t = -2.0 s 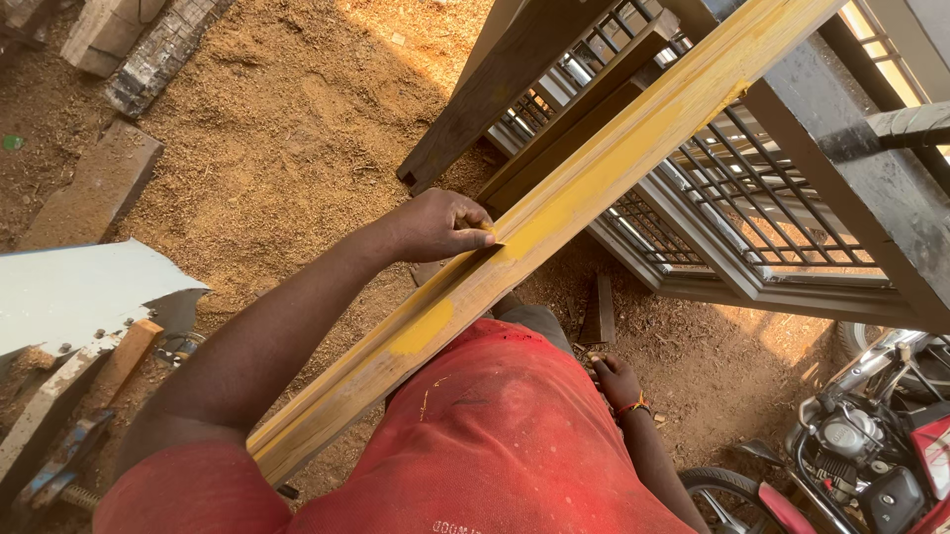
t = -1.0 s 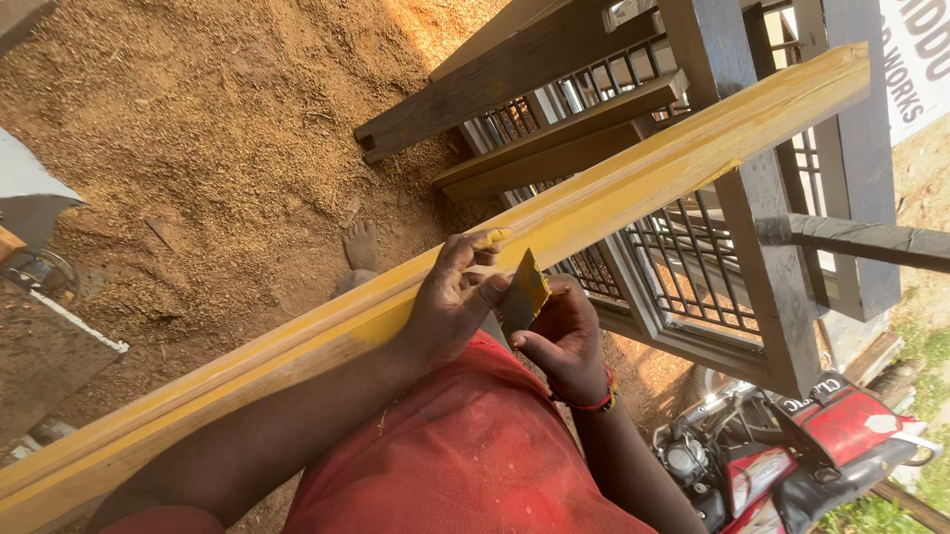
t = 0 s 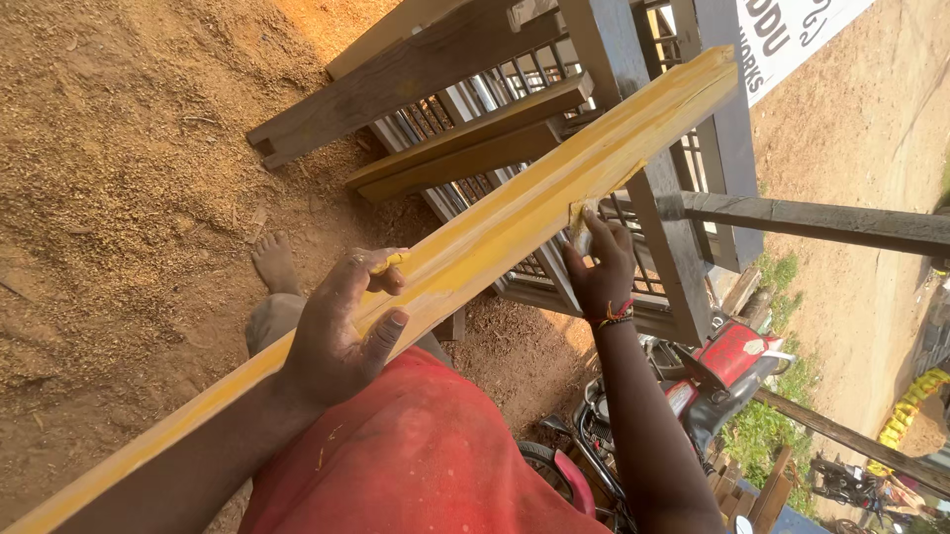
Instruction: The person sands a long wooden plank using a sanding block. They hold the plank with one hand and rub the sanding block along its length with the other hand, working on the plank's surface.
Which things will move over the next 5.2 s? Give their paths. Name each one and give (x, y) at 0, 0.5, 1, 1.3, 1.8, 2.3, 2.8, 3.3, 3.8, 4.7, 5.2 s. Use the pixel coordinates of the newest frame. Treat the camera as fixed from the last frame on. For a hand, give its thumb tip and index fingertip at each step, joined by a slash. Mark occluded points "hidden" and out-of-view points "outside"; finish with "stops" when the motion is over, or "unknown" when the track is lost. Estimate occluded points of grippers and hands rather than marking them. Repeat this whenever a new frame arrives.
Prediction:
small blue putty scraper with yellow filler: (580, 227) (458, 297) (544, 263) (480, 289) (511, 265) (523, 245) (557, 287) (436, 291) (530, 269) (633, 153) (607, 190)
left hand: (409, 316)/(400, 255) (394, 312)/(370, 248) (389, 320)/(367, 254) (398, 314)/(381, 258) (400, 321)/(384, 263) (403, 317)/(388, 263) (396, 306)/(394, 267) (372, 285)/(366, 247) (365, 273)/(367, 239) (410, 268)/(420, 244) (429, 280)/(438, 254)
right hand: (567, 244)/(586, 210) (487, 320)/(448, 296) (565, 284)/(538, 255) (511, 310)/(475, 288) (534, 287)/(502, 264) (544, 266)/(517, 245) (551, 312)/(558, 272) (427, 301)/(434, 282) (559, 269)/(533, 252) (646, 145)/(638, 150) (619, 186)/(611, 194)

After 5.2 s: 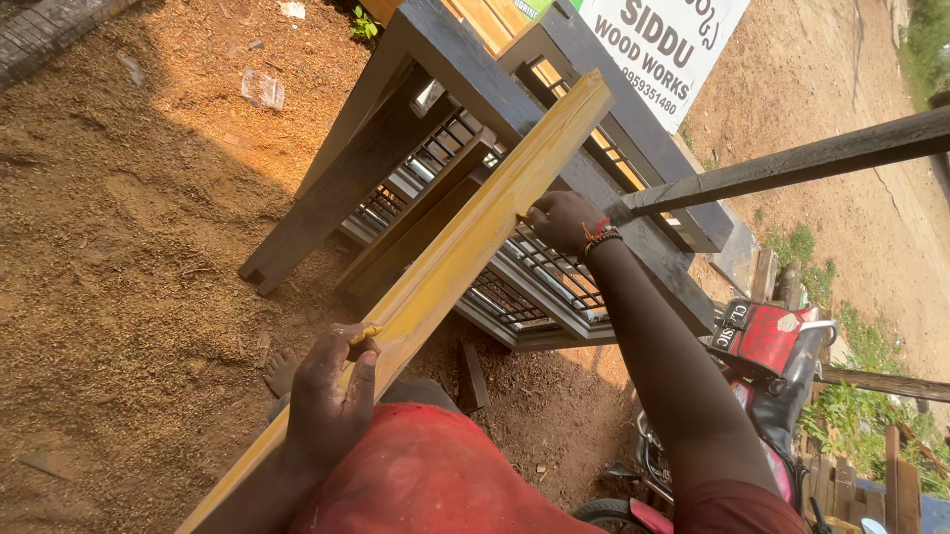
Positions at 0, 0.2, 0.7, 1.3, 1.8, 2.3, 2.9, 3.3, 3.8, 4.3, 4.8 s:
small blue putty scraper with yellow filler: (528, 220) (528, 247) (534, 217) (533, 220) (552, 177) (533, 201) (497, 256) (478, 258) (519, 218) (494, 248) (482, 318)
left hand: (370, 354)/(372, 329) (359, 361)/(359, 338) (408, 334)/(409, 311) (416, 323)/(418, 300) (384, 322)/(395, 300) (374, 320)/(388, 298) (378, 328)/(393, 308) (371, 333)/(384, 314) (372, 335)/(385, 316) (358, 343)/(368, 325) (335, 356)/(342, 337)
right hand: (535, 213)/(534, 222) (540, 241)/(531, 243) (536, 240)/(535, 210) (538, 239)/(530, 220) (557, 186)/(545, 169) (544, 208)/(529, 201) (511, 262)/(490, 252) (477, 286)/(474, 251) (532, 225)/(519, 211) (512, 250)/(490, 247) (508, 300)/(475, 301)

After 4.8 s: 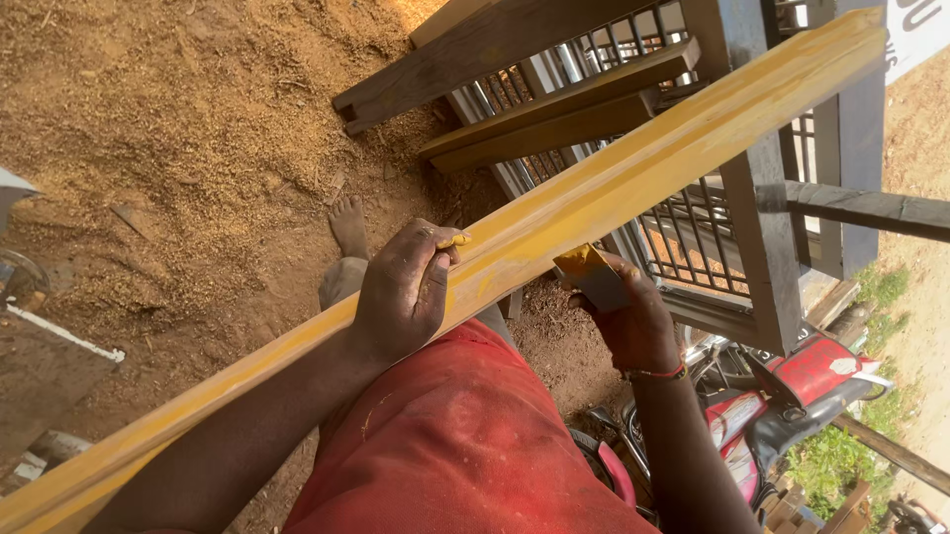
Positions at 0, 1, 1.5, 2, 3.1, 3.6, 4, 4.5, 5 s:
small blue putty scraper with yellow filler: (592, 277) (526, 270) (556, 250) (552, 259) (611, 216) (621, 214) (628, 216) (653, 199) (685, 184)
left hand: (446, 254)/(461, 238) (464, 254)/(474, 237) (463, 252)/(478, 234) (468, 249)/(480, 233) (464, 241)/(478, 228) (462, 239)/(476, 228) (464, 243)/(477, 230) (458, 244)/(472, 232) (458, 229)/(469, 217)
right hand: (633, 272)/(592, 256) (526, 303)/(520, 267) (558, 281)/(552, 247) (558, 288)/(552, 261) (612, 243)/(611, 209) (630, 245)/(621, 213) (628, 242)/(629, 205) (651, 222)/(653, 185) (679, 189)/(681, 179)

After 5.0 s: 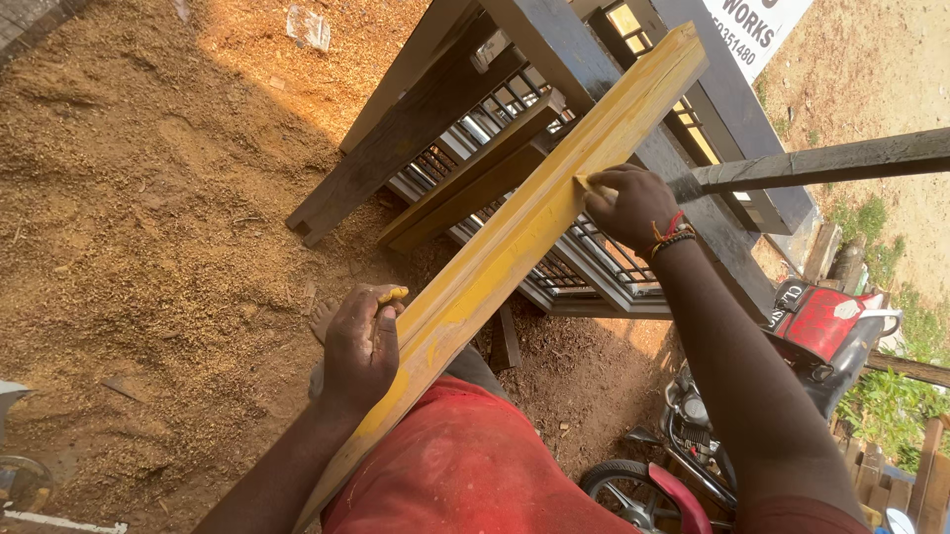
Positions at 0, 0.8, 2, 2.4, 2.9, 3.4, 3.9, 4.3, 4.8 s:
small blue putty scraper with yellow filler: (592, 188) (526, 254) (490, 324) (575, 251) (656, 134) (645, 102) (611, 123) (574, 193) (551, 351)
left hand: (390, 307)/(399, 292) (399, 308)/(409, 294) (384, 300)/(397, 285) (399, 302)/(409, 287) (476, 302)/(468, 280) (491, 298)/(484, 219) (490, 278)/(469, 207) (463, 274)/(447, 224) (466, 312)/(457, 275)
right hand: (587, 196)/(589, 184) (523, 264)/(526, 251) (507, 332)/(494, 323) (586, 262)/(583, 229) (653, 153)/(660, 123) (644, 128)/(647, 96) (617, 125)/(610, 122) (585, 188)/(575, 185) (556, 344)/(546, 345)

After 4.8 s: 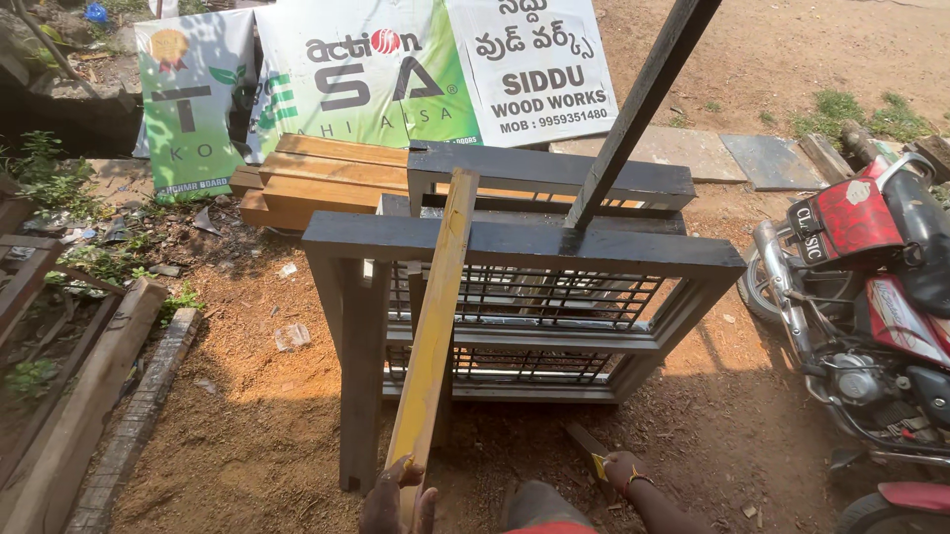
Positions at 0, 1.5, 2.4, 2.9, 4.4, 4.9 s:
small blue putty scraper with yellow filler: (601, 466) (558, 485) (465, 285) (476, 308) outside (389, 468)
left hand: (429, 485)/(407, 456) (510, 497)/(494, 526) outside/(375, 526) outside/(302, 522) outside/(319, 528) (381, 491)/(374, 464)
right hand: (598, 456)/(594, 463) (550, 468)/(543, 475) (470, 288)/(458, 283) (489, 313)/(472, 305) outside (415, 478)/(405, 464)

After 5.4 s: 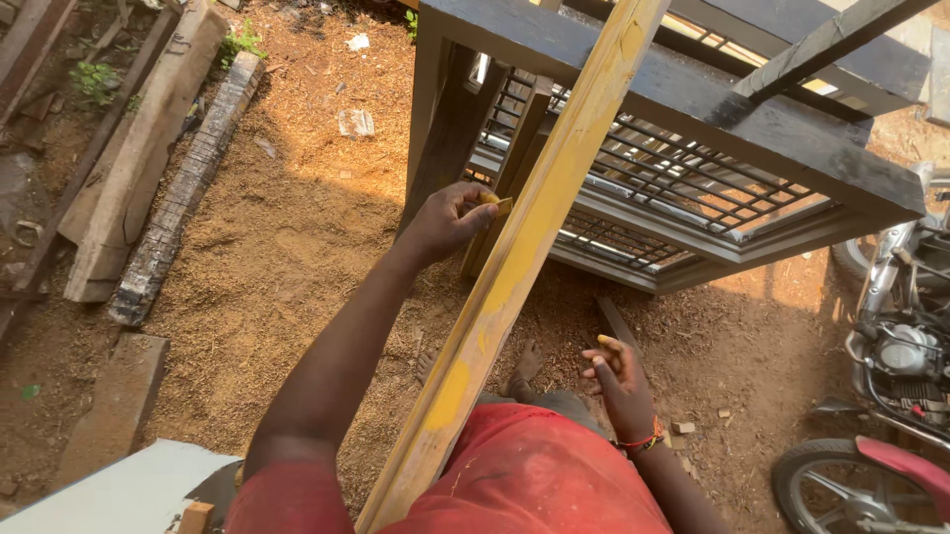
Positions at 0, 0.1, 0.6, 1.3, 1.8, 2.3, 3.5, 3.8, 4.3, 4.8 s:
small blue putty scraper with yellow filler: (499, 206) (502, 181) (525, 186) (484, 244) (486, 275) (485, 301) (473, 385) (477, 383) (476, 399) (471, 352)
left hand: (495, 205)/(493, 204) (505, 187)/(502, 184) (520, 182)/(519, 183) (482, 246)/(485, 245) (482, 276)/(484, 272) (483, 304)/(486, 300) (467, 381)/(447, 363) (458, 389)/(454, 377) (452, 414)/(459, 392) (421, 405)/(379, 372)
right hand: (596, 361)/(599, 341) (598, 389)/(606, 366) (615, 471)/(617, 462) (608, 489)/(614, 477) (622, 490)/(623, 481) (628, 472)/(632, 462) (479, 406)/(478, 366) (505, 419)/(491, 381) (489, 420)/(478, 389) (488, 360)/(470, 346)

